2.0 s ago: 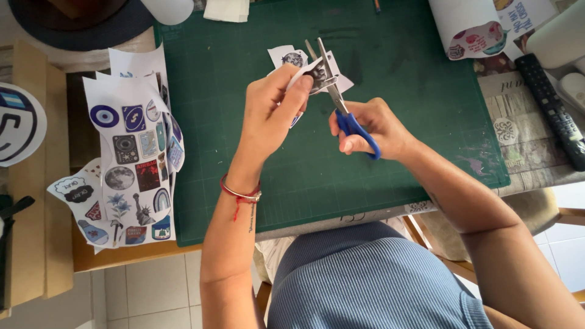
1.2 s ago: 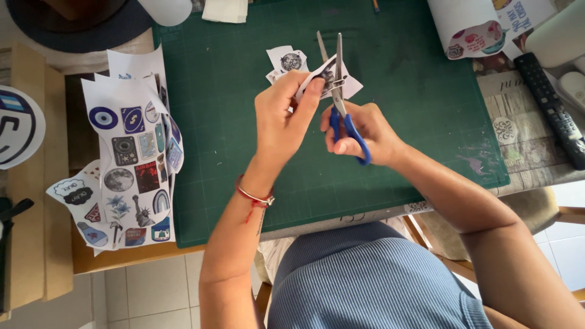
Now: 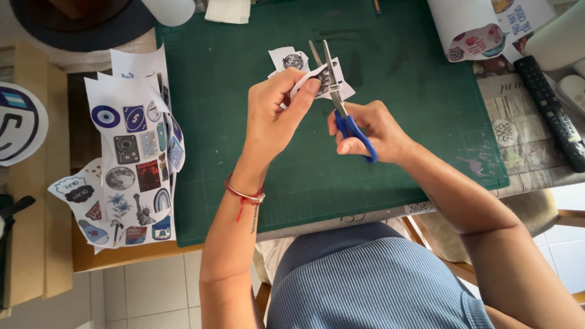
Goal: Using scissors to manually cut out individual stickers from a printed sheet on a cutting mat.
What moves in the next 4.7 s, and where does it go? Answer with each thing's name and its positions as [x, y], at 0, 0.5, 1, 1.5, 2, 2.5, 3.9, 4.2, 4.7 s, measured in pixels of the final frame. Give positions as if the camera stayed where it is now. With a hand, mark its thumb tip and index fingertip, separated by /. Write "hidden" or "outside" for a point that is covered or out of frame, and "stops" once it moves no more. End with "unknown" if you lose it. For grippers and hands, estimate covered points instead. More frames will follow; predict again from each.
paper piece with black hand-sign sticker: [323, 80] [331, 81] [319, 86] [314, 88] [314, 84] [313, 88] [338, 90] [342, 90] [335, 91]
left hand: [313, 82]/[317, 92] [322, 84]/[324, 97] [311, 89]/[308, 103] [307, 89]/[302, 105] [304, 77]/[310, 90] [305, 82]/[307, 95] [333, 99]/[326, 122] [337, 100]/[327, 122] [324, 90]/[326, 101]

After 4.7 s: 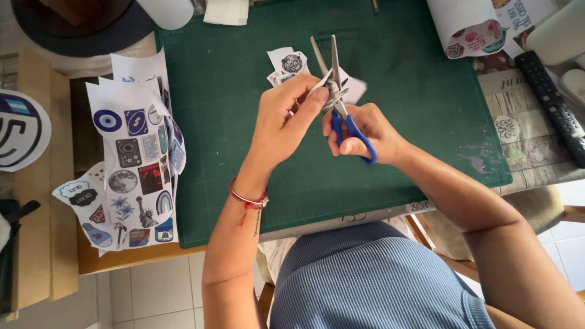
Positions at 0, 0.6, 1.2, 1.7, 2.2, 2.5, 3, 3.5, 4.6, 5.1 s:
left hand: [322, 91]/[324, 102] [322, 91]/[322, 118] [315, 82]/[319, 91] [316, 85]/[318, 95] [316, 85]/[318, 97] [314, 85]/[316, 99] [317, 85]/[319, 100] [319, 86]/[319, 102] [308, 83]/[312, 94] [313, 88]/[315, 95]

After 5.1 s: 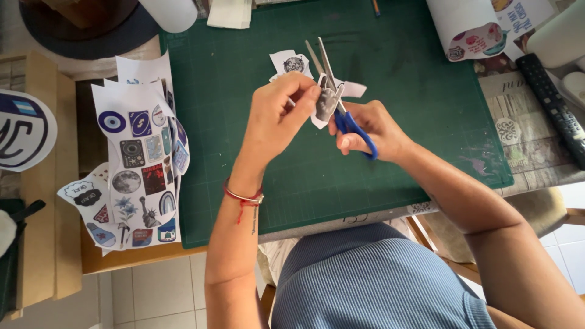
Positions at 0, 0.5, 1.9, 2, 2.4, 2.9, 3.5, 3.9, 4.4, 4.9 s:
paper piece with black hand-sign sticker: [326, 100] [305, 94] [304, 83] [304, 83] [305, 84] [308, 86] [307, 85] [299, 76] stops
left hand: [314, 89]/[316, 96] [298, 80]/[301, 88] [310, 79]/[321, 81] [311, 78]/[321, 81] [311, 78]/[322, 83] [316, 82]/[322, 90] [315, 82]/[320, 87] [309, 80]/[313, 85] [300, 74]/[302, 94] [304, 76]/[306, 97]
right hand: [333, 145]/[333, 138] [332, 149]/[335, 140] [327, 143]/[324, 131] [327, 144]/[324, 131] [326, 144]/[324, 130] [326, 143]/[324, 127] [329, 142]/[326, 131] [329, 144]/[329, 135] stops

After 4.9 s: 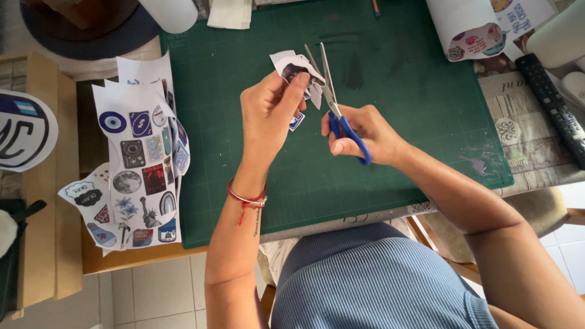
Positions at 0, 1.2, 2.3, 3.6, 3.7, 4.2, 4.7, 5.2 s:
paper piece with black hand-sign sticker: [298, 73] [295, 68] [304, 71] [309, 70] [308, 70] [308, 71] [316, 74] [321, 77]
left hand: [304, 76]/[306, 97] [298, 74]/[295, 97] [298, 77]/[302, 94] [303, 78]/[300, 98] [302, 78]/[300, 97] [304, 78]/[305, 96] [311, 82]/[313, 99] [317, 85]/[317, 105]

